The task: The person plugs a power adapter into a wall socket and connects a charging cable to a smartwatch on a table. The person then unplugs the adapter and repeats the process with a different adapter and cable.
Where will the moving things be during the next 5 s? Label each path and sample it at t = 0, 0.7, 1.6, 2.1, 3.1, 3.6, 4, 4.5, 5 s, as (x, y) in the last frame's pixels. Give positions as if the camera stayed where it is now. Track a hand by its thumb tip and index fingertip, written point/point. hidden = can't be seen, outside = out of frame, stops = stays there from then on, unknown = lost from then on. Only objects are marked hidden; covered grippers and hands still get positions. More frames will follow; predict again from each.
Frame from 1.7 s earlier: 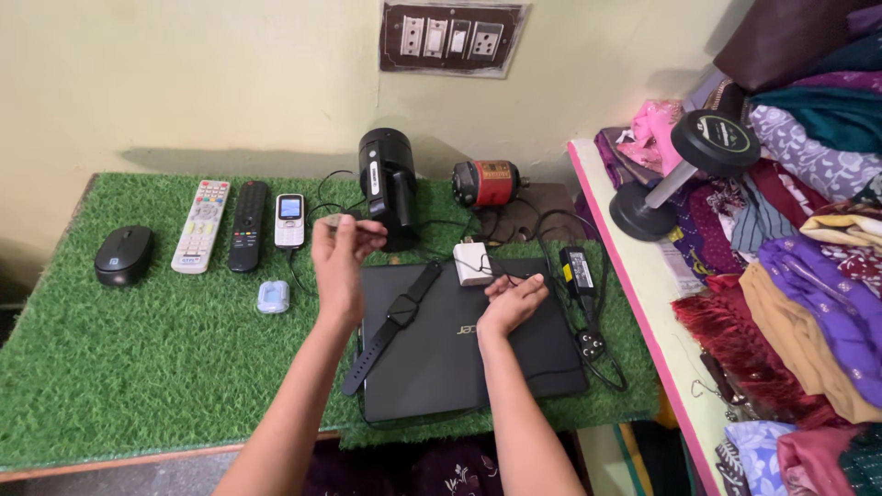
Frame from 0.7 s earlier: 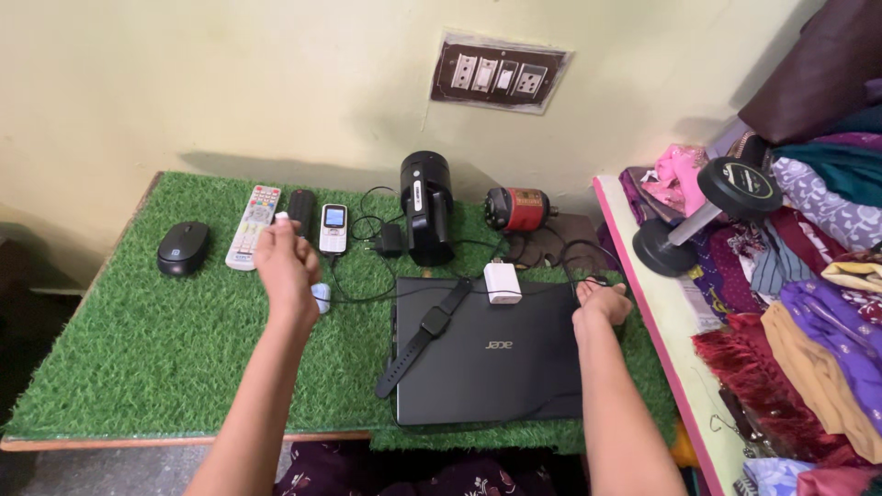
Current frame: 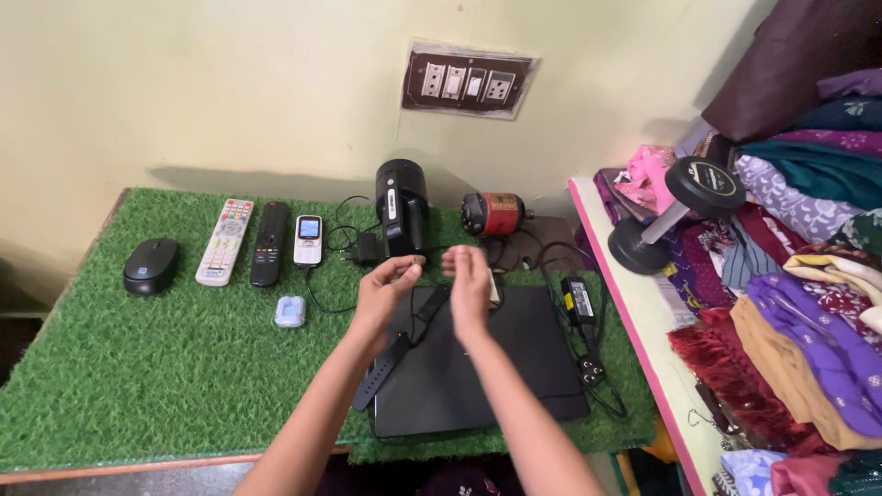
white power adapter: (492, 288) (474, 285) (479, 278) (478, 274) (428, 274) (390, 274) (388, 273) (384, 269) (379, 267)
thin black USB charging cable: (425, 321) (438, 353) (443, 351) (445, 349) (444, 343) (437, 322) (430, 320) (420, 328) (425, 348)
left hand: (416, 268)/(421, 262) (415, 290)/(426, 292) (418, 303)/(430, 301) (417, 304)/(429, 303) (414, 251)/(428, 260) (374, 254)/(391, 259) (372, 254)/(388, 258) (366, 251)/(382, 254) (364, 248)/(360, 248)
right hand: (462, 247)/(450, 253) (489, 273)/(477, 284) (474, 287)/(481, 282) (471, 285)/(505, 278) (423, 287)/(443, 272) (426, 280)/(420, 264) (411, 286)/(410, 271) (410, 273)/(408, 292) (406, 277)/(409, 296)

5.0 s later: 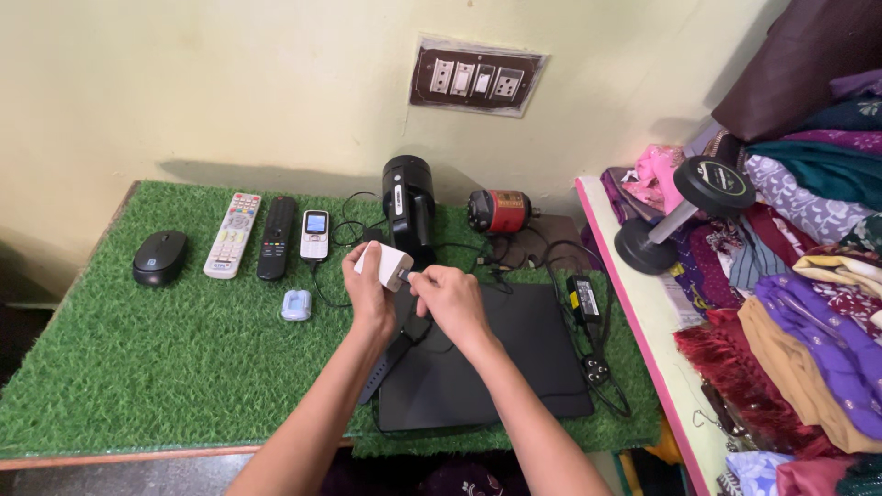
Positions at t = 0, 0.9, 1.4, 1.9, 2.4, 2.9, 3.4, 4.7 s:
white power adapter: (386, 265) (412, 253) (421, 249) (464, 197) (482, 185) (493, 170) (498, 155) (509, 107)
thin black USB charging cable: (431, 347) (450, 348) (445, 349) (476, 265) (497, 226) (504, 195) (498, 177) (501, 118)
left hand: (371, 245)/(367, 245) (403, 240)/(385, 233) (416, 245)/(404, 229) (460, 211)/(450, 201) (478, 203)/(469, 184) (490, 184)/(476, 171) (492, 175)/(484, 154) (510, 136)/(491, 114)
right hand: (413, 275)/(416, 294) (426, 261)/(437, 283) (439, 251)/(432, 253) (479, 209)/(475, 209) (498, 198)/(491, 197) (510, 182)/(501, 185) (517, 167)/(517, 165) (528, 115)/(527, 115)

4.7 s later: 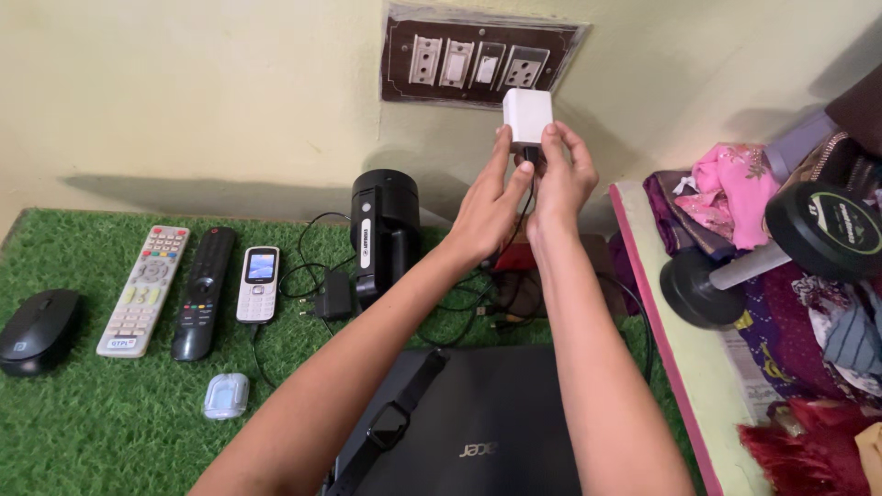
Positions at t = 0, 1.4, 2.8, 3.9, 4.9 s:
white power adapter: (526, 116) (529, 95) (528, 97) (528, 108) (528, 108)
thin black USB charging cable: (507, 245) (468, 304) (450, 307) stops
black smartwatch: (387, 424) (387, 424) (387, 424) (387, 424) (409, 404)
left hand: (526, 166)/(500, 125) (529, 168)/(516, 115) (448, 138)/(429, 87) (422, 196)/(425, 152) (431, 401)/(385, 353)
right hand: (553, 128)/(552, 124) (553, 119)/(552, 118) (453, 137)/(482, 90) (506, 170)/(496, 159) (518, 328)/(516, 313)

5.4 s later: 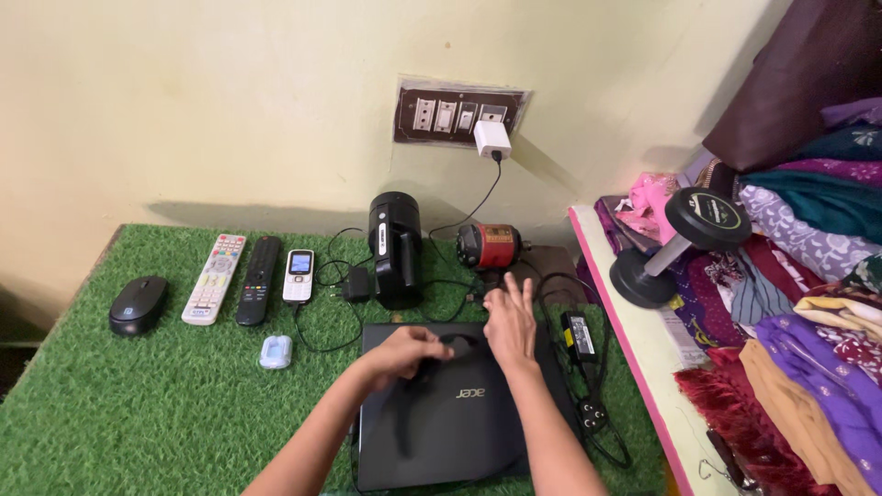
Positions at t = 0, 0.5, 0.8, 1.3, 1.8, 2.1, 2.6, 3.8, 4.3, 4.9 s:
black smartwatch: (425, 358) (446, 308) (442, 308) (436, 311) (443, 316) (440, 315) (435, 314) (444, 322) (437, 323) (434, 315)
left hand: (448, 354)/(437, 349) (454, 311)/(453, 295) (460, 320)/(449, 295) (458, 319)/(438, 300) (443, 305)/(449, 309) (444, 328)/(444, 305) (453, 329)/(440, 303) (442, 324)/(453, 308) (422, 299)/(451, 314) (422, 302)/(442, 308)
right hand: (493, 310)/(490, 301) (477, 303)/(474, 295) (478, 306)/(477, 296) (478, 307)/(479, 296) (474, 306)/(478, 297) (473, 306)/(478, 297) (471, 306)/(476, 298) (472, 307)/(478, 296) (475, 307)/(481, 296) (463, 310)/(465, 305)

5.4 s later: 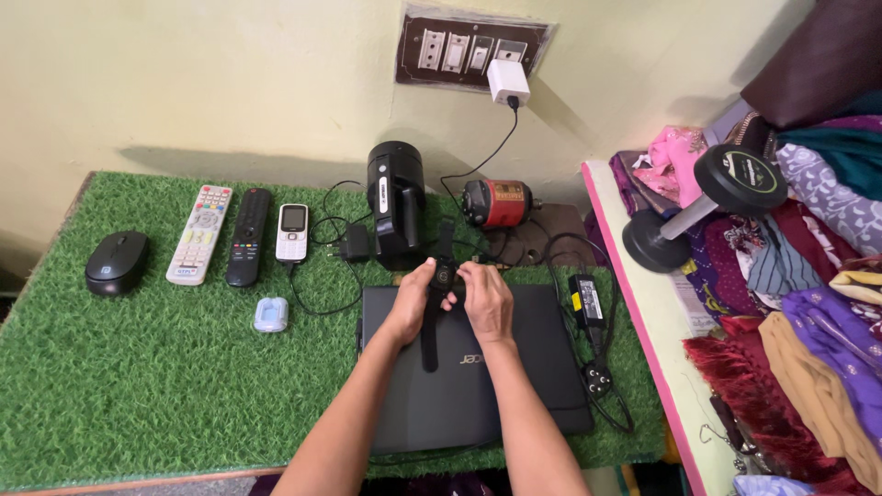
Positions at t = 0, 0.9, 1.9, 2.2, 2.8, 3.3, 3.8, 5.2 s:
left hand: (429, 259)/(451, 274) (423, 258)/(453, 271) (427, 270)/(450, 269) (427, 273)/(451, 268) (428, 274)/(450, 266) (428, 274)/(452, 265) (452, 284)/(450, 253) (461, 298)/(449, 253)

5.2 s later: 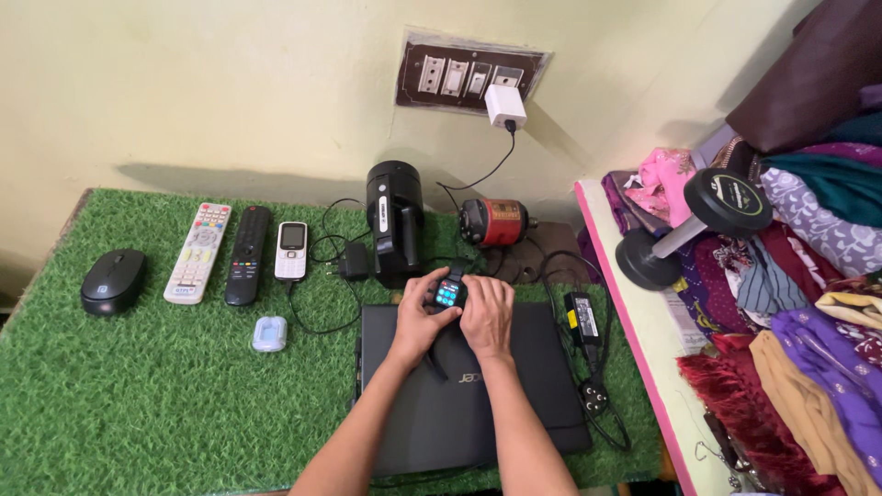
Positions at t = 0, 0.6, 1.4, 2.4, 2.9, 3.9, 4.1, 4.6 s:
black smartwatch: (448, 293) (448, 294) (447, 290) (447, 290) (451, 294) (455, 301) (459, 297) (465, 302)
left hand: (459, 315)/(446, 271) (459, 314)/(446, 272) (460, 307)/(442, 266) (460, 309)/(444, 265) (463, 312)/(450, 269) (466, 320)/(455, 271) (469, 323)/(459, 269) (465, 335)/(463, 277)
right hand: (469, 293)/(466, 277) (469, 293)/(467, 276) (470, 289)/(466, 271) (471, 290)/(466, 271) (475, 288)/(473, 256) (472, 278)/(480, 258) (477, 277)/(486, 257) (484, 280)/(489, 259)

